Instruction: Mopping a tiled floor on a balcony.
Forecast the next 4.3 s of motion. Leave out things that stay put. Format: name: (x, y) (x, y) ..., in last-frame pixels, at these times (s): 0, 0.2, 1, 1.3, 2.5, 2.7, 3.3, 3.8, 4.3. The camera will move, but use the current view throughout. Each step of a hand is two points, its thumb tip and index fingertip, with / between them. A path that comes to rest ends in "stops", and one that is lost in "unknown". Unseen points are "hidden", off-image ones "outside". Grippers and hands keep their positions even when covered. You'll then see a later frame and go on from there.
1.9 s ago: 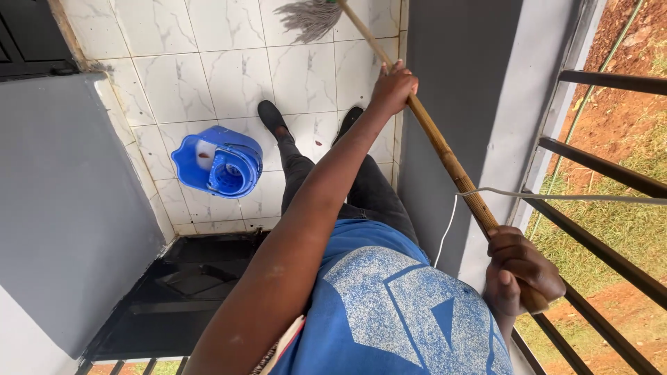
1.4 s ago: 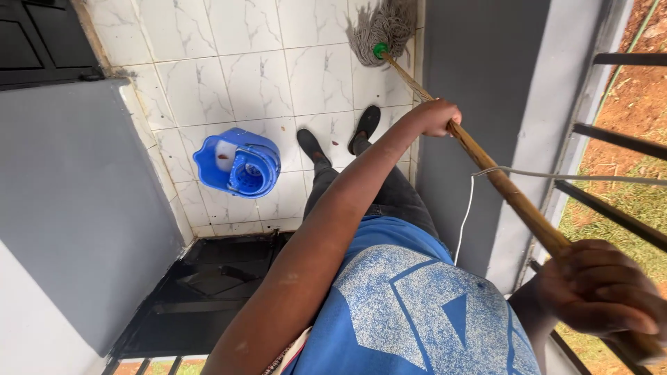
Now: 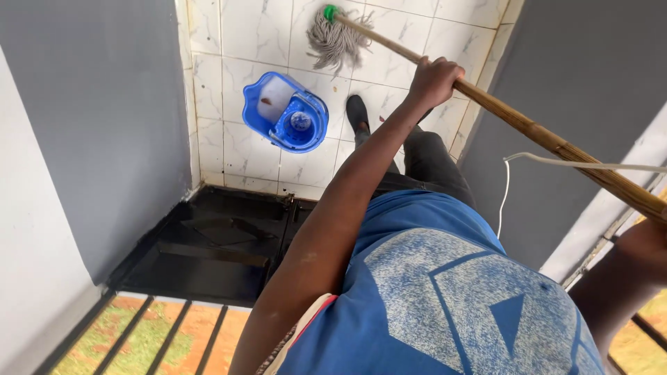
string mop with wooden handle: (466, 87) (443, 76) (318, 60) (351, 91) (578, 108) (583, 121) (523, 99) (478, 45) outside
left hand: (454, 80)/(459, 81) (428, 66)/(433, 71) (314, 57)/(316, 55) (350, 94)/(351, 88) (541, 104)/(548, 99) (543, 116)/(544, 114) (493, 100)/(497, 94) (452, 48)/(452, 50) outside

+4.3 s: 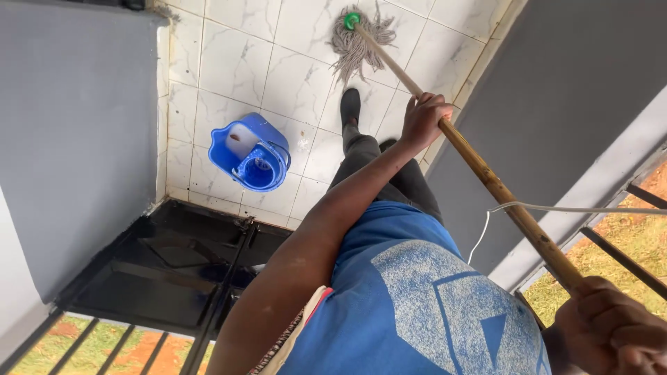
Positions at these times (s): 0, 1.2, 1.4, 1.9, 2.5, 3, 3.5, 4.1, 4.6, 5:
string mop with wooden handle: (448, 128) (637, 15) outside outside outside outside outside outside outside outside
left hand: (447, 119)/(442, 122) (582, 25)/(589, 28) (591, 59)/(596, 59) outside outside outside outside outside outside outside
right hand: (659, 344)/(637, 346) outside outside outside outside outside outside outside unknown

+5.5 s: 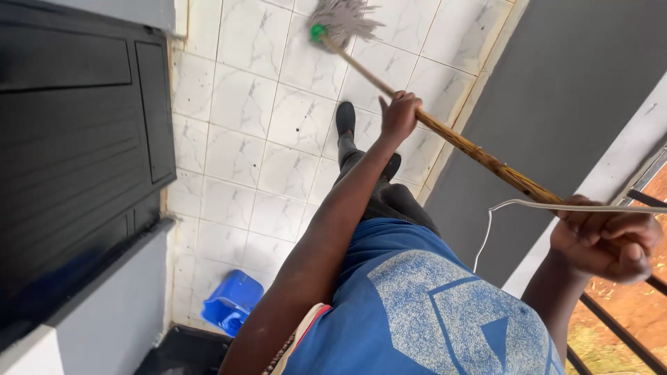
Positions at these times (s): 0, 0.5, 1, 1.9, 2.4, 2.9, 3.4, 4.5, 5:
string mop with wooden handle: (425, 119) (370, 114) (387, 65) (491, 85) (488, 124) (427, 118) (375, 144) (475, 218) (450, 226)
left hand: (413, 110)/(420, 109) (363, 113)/(361, 115) (378, 73)/(384, 61) (475, 91)/(473, 94) (463, 119)/(469, 123) (415, 130)/(417, 125) (369, 154)/(369, 148) (455, 202)/(460, 204) (436, 214)/(440, 214)
right hand: (635, 244)/(612, 238) (564, 177)/(541, 191) (548, 186)/(539, 202) (611, 257)/(576, 270) unknown

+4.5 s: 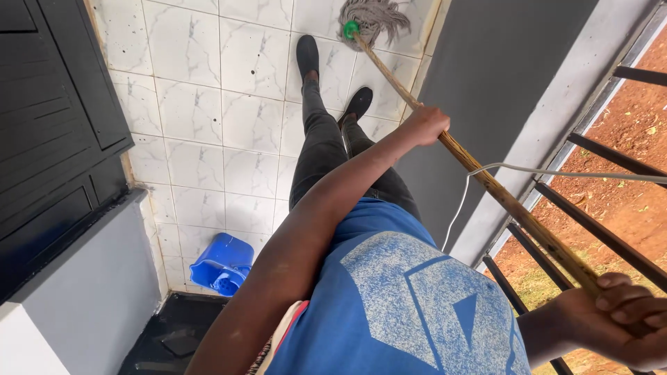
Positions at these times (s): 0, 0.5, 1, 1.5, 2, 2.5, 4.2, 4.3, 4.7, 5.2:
string mop with wooden handle: (450, 143) (423, 156) (419, 139) (447, 173) (448, 170) (384, 150) (425, 214) (423, 221) (404, 238) (411, 249)
left hand: (432, 131)/(437, 133) (410, 148)/(414, 147) (417, 130)/(415, 124) (444, 161)/(444, 157) (436, 163)/(439, 161) (372, 139)/(376, 140) (414, 207)/(419, 208) (411, 215)/(417, 216) (392, 221)/(403, 221) (420, 218)/(424, 218)
right hand: outside/(635, 319) (638, 317)/(607, 313) (532, 367)/(531, 363) (511, 374)/outside unknown

